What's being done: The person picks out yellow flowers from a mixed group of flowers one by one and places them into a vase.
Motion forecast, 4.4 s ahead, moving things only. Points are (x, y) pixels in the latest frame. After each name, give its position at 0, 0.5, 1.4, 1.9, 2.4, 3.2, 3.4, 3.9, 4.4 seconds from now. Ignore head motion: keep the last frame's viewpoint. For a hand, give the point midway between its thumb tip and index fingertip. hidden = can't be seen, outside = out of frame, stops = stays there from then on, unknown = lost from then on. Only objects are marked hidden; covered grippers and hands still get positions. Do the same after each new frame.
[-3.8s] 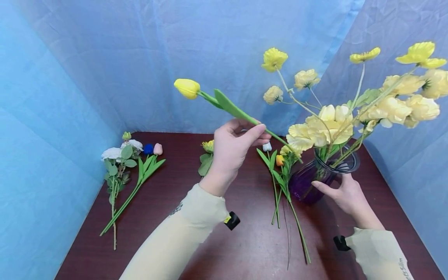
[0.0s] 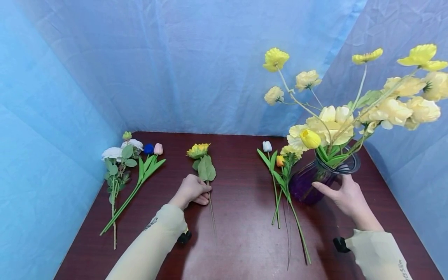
yellow sunflower: (206, 170) (218, 171) (218, 171) (218, 171) (218, 171) (218, 172) (219, 171) (218, 158) (229, 156)
left hand: (212, 189) (224, 193) (202, 196) stops

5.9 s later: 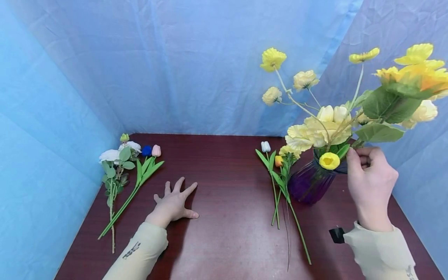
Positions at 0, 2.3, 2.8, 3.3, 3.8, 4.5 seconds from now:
yellow sunflower: (392, 107) (364, 134) stops
yellow carnation: (286, 168) (285, 169) (275, 171) (244, 167) (226, 167) (223, 166)
right hand: (354, 151) (289, 195) (276, 190) (259, 184) (254, 178) (262, 167)

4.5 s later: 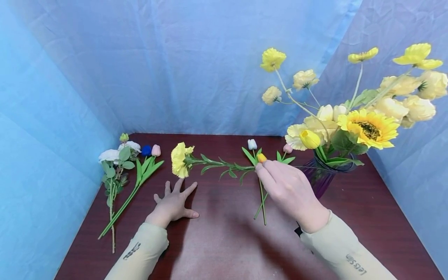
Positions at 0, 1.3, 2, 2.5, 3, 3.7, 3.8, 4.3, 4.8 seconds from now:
yellow carnation: (225, 166) (320, 88) (420, 129) (415, 141) (416, 143) (421, 135) stops
orange-yellow tulip: (262, 159) (262, 159) (262, 159) (262, 159) (262, 159) (262, 159) (262, 159) (262, 159) (278, 186)
right hand: (263, 166) (334, 132) (373, 152) (372, 158) (365, 158) (332, 177) (318, 178) (287, 195) (286, 202)

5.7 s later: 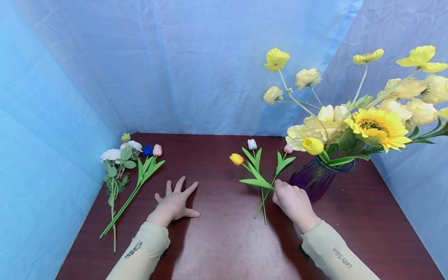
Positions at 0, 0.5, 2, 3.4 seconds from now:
orange-yellow tulip: (264, 182) (251, 180) (254, 174) (390, 149)
right hand: (282, 192) (275, 181) (285, 165) (357, 161)

